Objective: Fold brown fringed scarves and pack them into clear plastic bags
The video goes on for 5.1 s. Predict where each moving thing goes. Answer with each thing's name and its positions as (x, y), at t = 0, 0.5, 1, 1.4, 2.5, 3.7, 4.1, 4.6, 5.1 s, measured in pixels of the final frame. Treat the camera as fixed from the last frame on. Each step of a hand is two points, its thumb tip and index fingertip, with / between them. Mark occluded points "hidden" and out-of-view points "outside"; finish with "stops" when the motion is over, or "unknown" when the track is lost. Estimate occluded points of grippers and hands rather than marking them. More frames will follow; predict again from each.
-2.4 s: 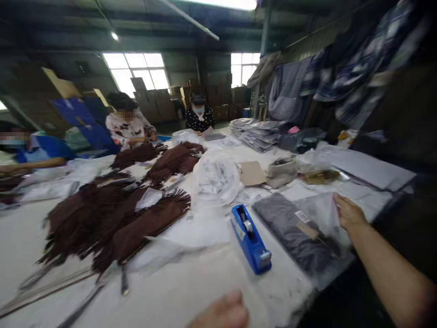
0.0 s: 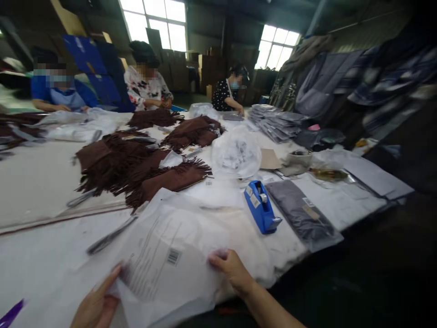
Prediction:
clear plastic bag with barcode: (171, 255) (213, 248) (250, 198) (207, 136) (204, 178) (192, 200) stops
brown fringed scarf: (99, 159) (99, 159) (99, 159) (99, 159) (99, 159) (99, 159) (96, 158) (48, 159) (180, 247)
brown fringed scarf: (171, 180) (171, 180) (171, 180) (166, 181) (141, 153) (179, 175) stops
right hand: (209, 260)/(208, 264) (250, 244)/(244, 243) (272, 194)/(260, 193) (227, 142)/(219, 140) (193, 181)/(190, 184) unknown

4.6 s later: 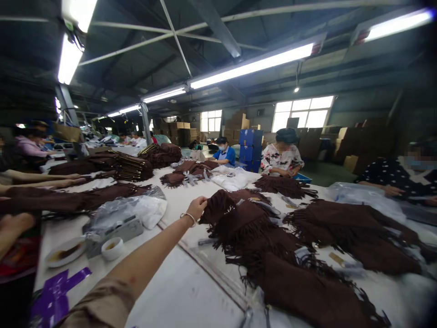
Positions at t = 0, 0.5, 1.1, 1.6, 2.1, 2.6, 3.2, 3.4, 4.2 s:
left hand: (209, 201)/(211, 204) outside outside unknown

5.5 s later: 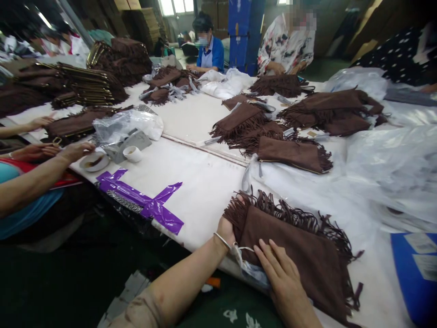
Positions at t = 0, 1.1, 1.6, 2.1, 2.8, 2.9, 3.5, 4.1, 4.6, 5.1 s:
brown fringed scarf: (292, 251) (301, 253) (314, 257) (310, 260) (299, 260) (299, 260) (302, 246) (300, 248) (311, 263) (319, 252)
left hand: (239, 203)/(249, 200) (278, 274)/(313, 267) (277, 271)/(318, 275) (277, 280)/(315, 282) (252, 203)/(253, 211) (244, 198)/(244, 207) (285, 196)/(288, 211) (290, 268)/(303, 254) (305, 248)/(315, 246) (309, 225)/(313, 225)
right hand: (277, 275)/(257, 250) outside/(324, 310) unknown

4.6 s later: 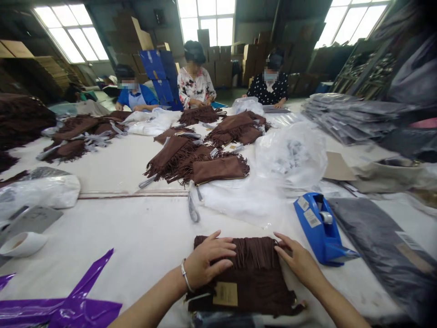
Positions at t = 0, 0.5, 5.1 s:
brown fringed scarf: (242, 273) (241, 260) (239, 268)
left hand: (230, 265)/(237, 257) (231, 238)/(236, 236) (202, 227)/(203, 232)
right hand: (279, 246)/(276, 233) (263, 272)/(256, 271) (270, 237)/(262, 239)

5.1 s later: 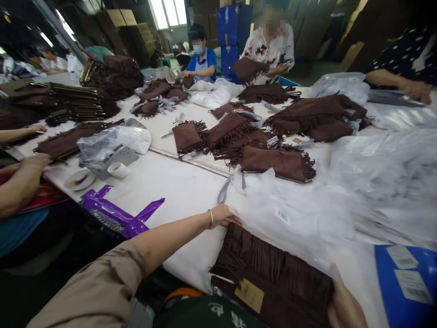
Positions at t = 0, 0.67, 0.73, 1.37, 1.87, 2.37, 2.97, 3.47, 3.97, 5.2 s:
clear plastic bag with barcode: (287, 210) (280, 233) (280, 242) (266, 287) (287, 320) (355, 268) (278, 261) (276, 261) (264, 257) (277, 277)
brown fringed scarf: (273, 278) (274, 285) (275, 287) (264, 302) (288, 313) (356, 265) (278, 243) (271, 242) (265, 241) (281, 268)
left hand: (242, 216)/(241, 220) (228, 248)/(232, 246) (226, 253)/(231, 249) unknown
right hand: (325, 268)/(306, 260) (337, 314)/(321, 302) (338, 326)/(322, 314) outside outside outside outside unknown

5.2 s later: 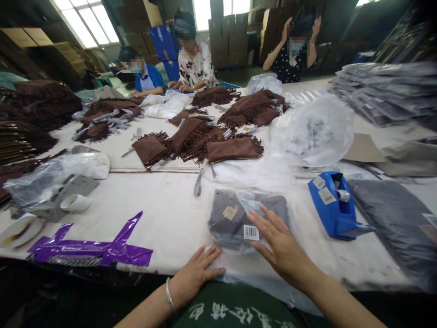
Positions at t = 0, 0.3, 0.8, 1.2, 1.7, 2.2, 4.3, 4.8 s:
clear plastic bag with barcode: (251, 228) (253, 225) (250, 231) (243, 194) (257, 221) (253, 218) (247, 217) hidden
brown fringed scarf: (249, 217) (251, 216) (253, 221) (242, 179) (259, 202) (258, 203) (243, 212) hidden
left hand: (213, 287)/(226, 273) (198, 251)/(200, 239) (216, 232)/(222, 238) (313, 234)/(302, 236) (219, 244)/(229, 226) (208, 245)/(217, 226) (253, 225)/(245, 225) unknown
right hand: (261, 250)/(252, 227) (246, 252)/(234, 239) (245, 244)/(240, 226) unknown

